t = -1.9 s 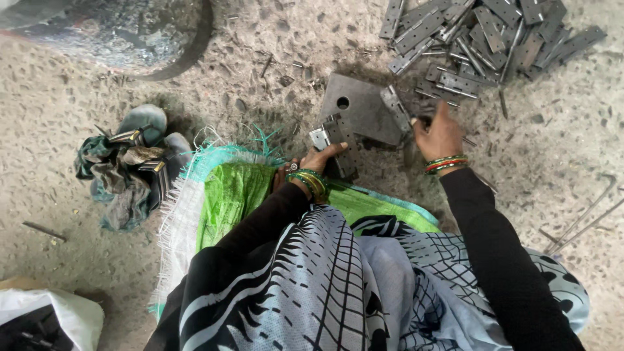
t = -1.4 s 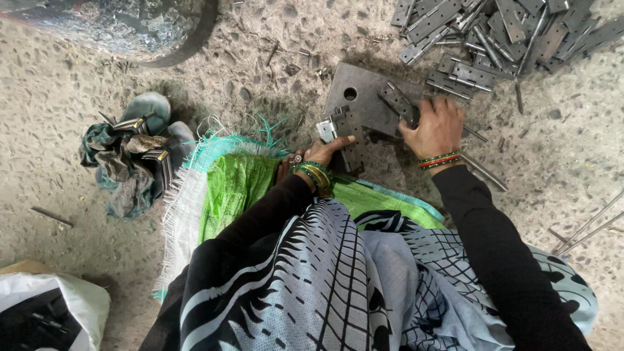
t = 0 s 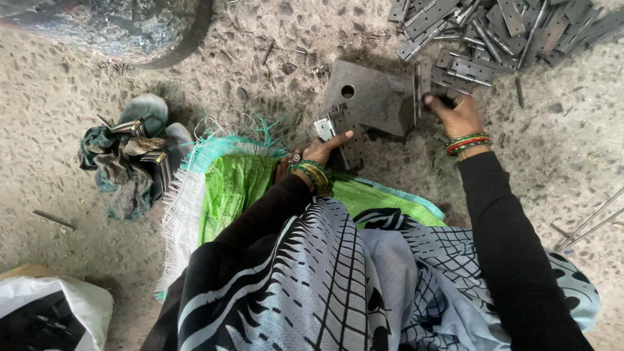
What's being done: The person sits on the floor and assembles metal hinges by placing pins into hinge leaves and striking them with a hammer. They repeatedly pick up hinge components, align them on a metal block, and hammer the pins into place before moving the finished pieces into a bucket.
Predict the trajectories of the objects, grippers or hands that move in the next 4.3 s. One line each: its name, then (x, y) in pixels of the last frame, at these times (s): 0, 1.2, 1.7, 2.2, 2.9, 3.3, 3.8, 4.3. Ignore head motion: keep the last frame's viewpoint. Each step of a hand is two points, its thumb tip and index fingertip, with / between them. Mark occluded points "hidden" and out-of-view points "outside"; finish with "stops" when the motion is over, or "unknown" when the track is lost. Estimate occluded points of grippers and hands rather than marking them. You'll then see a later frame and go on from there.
steel butt hinge: (422, 90) (344, 141) (346, 141) (346, 141) (347, 142) hidden hidden hidden
steel butt hinge: (471, 71) (471, 71) (499, 67) (494, 44) (411, 100) (364, 115) (355, 125) (359, 120)
left hand: (348, 134)/(339, 140) (340, 127)/(343, 130) (339, 129)/(344, 130) (340, 127)/(344, 130) (341, 128)/(343, 125) stops
right hand: (427, 102)/(436, 102) (459, 87)/(471, 66) (464, 101)/(485, 75) (500, 52)/(497, 37) (422, 93)/(422, 102) (382, 121)/(384, 116) (369, 133)/(372, 125) (371, 130)/(375, 122)

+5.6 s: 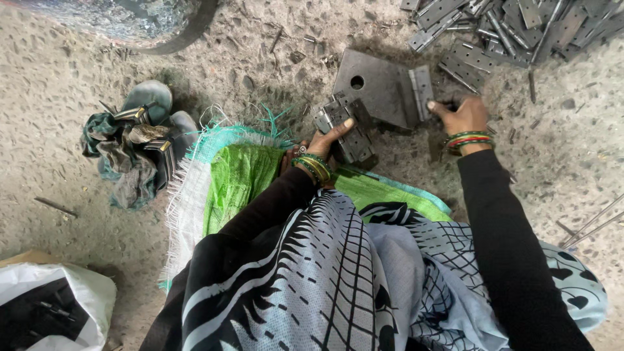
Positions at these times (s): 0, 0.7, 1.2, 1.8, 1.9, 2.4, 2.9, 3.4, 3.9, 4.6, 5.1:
stack of metal hinges: (345, 130) (347, 119) (382, 89) (381, 84) (378, 87) (376, 90) (377, 94) (372, 94) (371, 88) (378, 92) (372, 92)
steel butt hinge: (421, 94) (361, 115) hidden hidden hidden hidden hidden hidden hidden hidden hidden
small metal hammer: (479, 155) (479, 155) (469, 142) (463, 134) (468, 129) (449, 98) (426, 105) (389, 98) (388, 92) (370, 109) (392, 91)
left hand: (347, 123)/(349, 122) (351, 126)/(352, 120) (390, 107)/(387, 71) (386, 108)/(388, 71) (384, 107)/(385, 71) (381, 109)/(382, 76) (377, 111)/(380, 77) stops
right hand: (430, 100)/(439, 99) (366, 159)/(368, 143) (491, 126)/(466, 117) (460, 143)/(474, 125) (466, 132)/(475, 118) (457, 115)/(455, 118) (418, 117)/(413, 119) (413, 108)/(416, 125) (398, 119)/(399, 122) (381, 123)/(387, 125) (404, 112)/(405, 126)

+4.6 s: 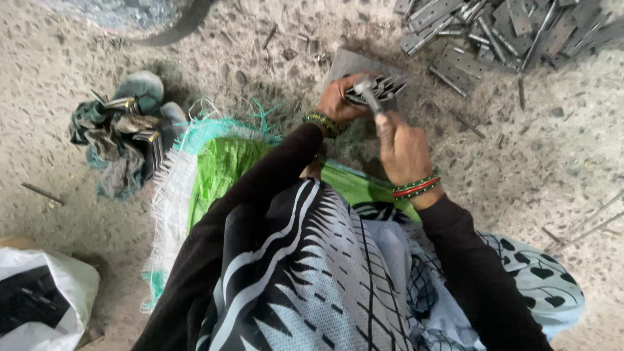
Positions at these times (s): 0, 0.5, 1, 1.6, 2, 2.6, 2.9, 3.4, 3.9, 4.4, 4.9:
stack of metal hinges: (376, 91) (371, 90) (371, 88) (375, 95) (381, 103) (338, 77) outside outside outside outside outside
small metal hammer: (371, 100) (393, 86) (412, 77) (442, 104) (434, 130) stops
left hand: (373, 111)/(377, 79) (374, 108)/(378, 81) (374, 106)/(380, 79) (375, 109)/(381, 81) (380, 122)/(389, 79) (335, 83)/(334, 75) (226, 10)/outside unknown
right hand: (379, 119)/(384, 123) (401, 110)/(400, 126) (415, 101)/(415, 123) (447, 113)/(454, 126) (380, 128)/(414, 81) (363, 137)/(381, 85) (407, 116)/(420, 78) (408, 124)/(410, 99) (402, 141)/(403, 123) (394, 153)/(395, 134) (401, 146)/(401, 125)

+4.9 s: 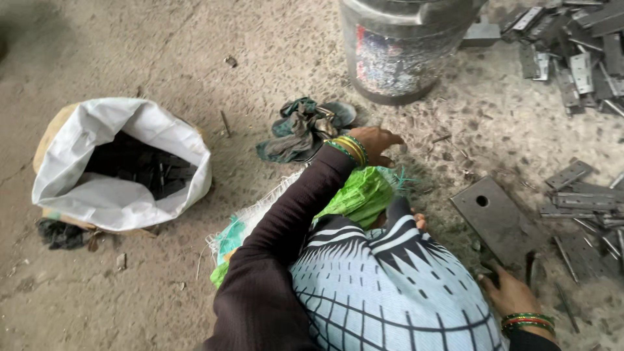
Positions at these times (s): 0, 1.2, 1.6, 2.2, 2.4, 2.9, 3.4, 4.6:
blue plastic bucket: outside outside outside outside outside outside (166, 22) (292, 87)
right hand: (481, 277)/(489, 262) (475, 247)/(483, 238) (454, 270)/(460, 259) (464, 265)/(475, 256) (471, 267)/(485, 257) (479, 273)/(497, 265) (464, 282)/(478, 273) (478, 313)/(493, 306)

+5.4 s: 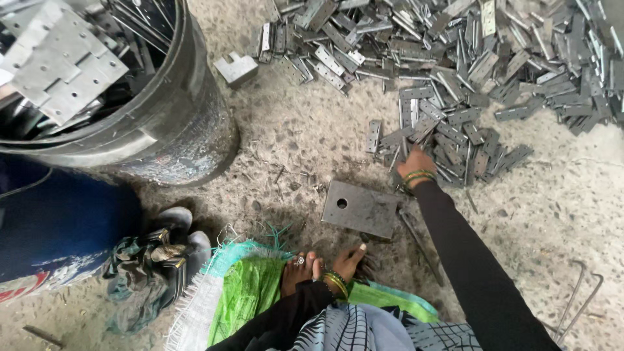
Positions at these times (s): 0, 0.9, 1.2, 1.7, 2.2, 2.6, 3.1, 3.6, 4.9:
small bunch of steel hinges: (404, 152) (387, 207) (370, 235) (365, 254) (346, 260) (348, 258) (346, 254) (342, 246) (333, 237)
steel butt hinge: hidden hidden hidden hidden (430, 186) (450, 189) (391, 220) (347, 235) (330, 231)
left hand: (362, 248)/(362, 250) (344, 236)/(355, 239) (352, 235)/(363, 241) (356, 240)/(361, 249) (352, 248)/(351, 248) (352, 243)/(352, 246) (351, 239)/(346, 246) (348, 238)/(344, 247) (346, 237)/(345, 241)
right hand: (398, 164)/(415, 152) (402, 233)/(402, 222) (379, 237)/(388, 252) (375, 251)/(374, 244) (419, 206)/(431, 186) (441, 198)/(453, 186) (395, 235)/(393, 216) (377, 187)/(381, 181) (350, 268)/(348, 257)

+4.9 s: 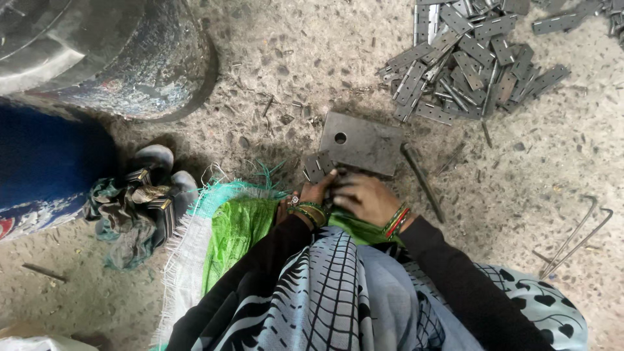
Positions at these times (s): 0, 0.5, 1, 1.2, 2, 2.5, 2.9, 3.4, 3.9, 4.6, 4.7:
small bunch of steel hinges: (320, 172) (333, 180) (336, 177) (334, 179) (330, 178) (323, 171) (319, 171) (323, 170) (329, 172) (335, 176) (331, 172)
steel butt hinge: (316, 166) (331, 171) hidden hidden hidden hidden hidden hidden hidden hidden hidden
steel butt hinge: hidden (400, 65) (430, 82) (421, 74) (382, 143) (352, 169) (350, 166) (357, 174) (439, 79) (398, 136) (399, 129)
left hand: (333, 171)/(333, 176) (343, 182)/(341, 180) (343, 178)/(339, 178) (343, 179)/(334, 181) (340, 176)/(337, 175) (340, 172)/(338, 174) (339, 173)/(332, 168) (332, 169)/(323, 168) (343, 178)/(335, 171) stops
right hand: (337, 202)/(335, 191) (409, 75)/(406, 52) (429, 92)/(430, 81) (410, 86)/(419, 74) (383, 162)/(391, 136) (359, 180)/(361, 164) (360, 177)/(361, 172) (357, 176)/(355, 169) (453, 100)/(456, 93) (396, 148)/(410, 126) (399, 144)/(410, 125)

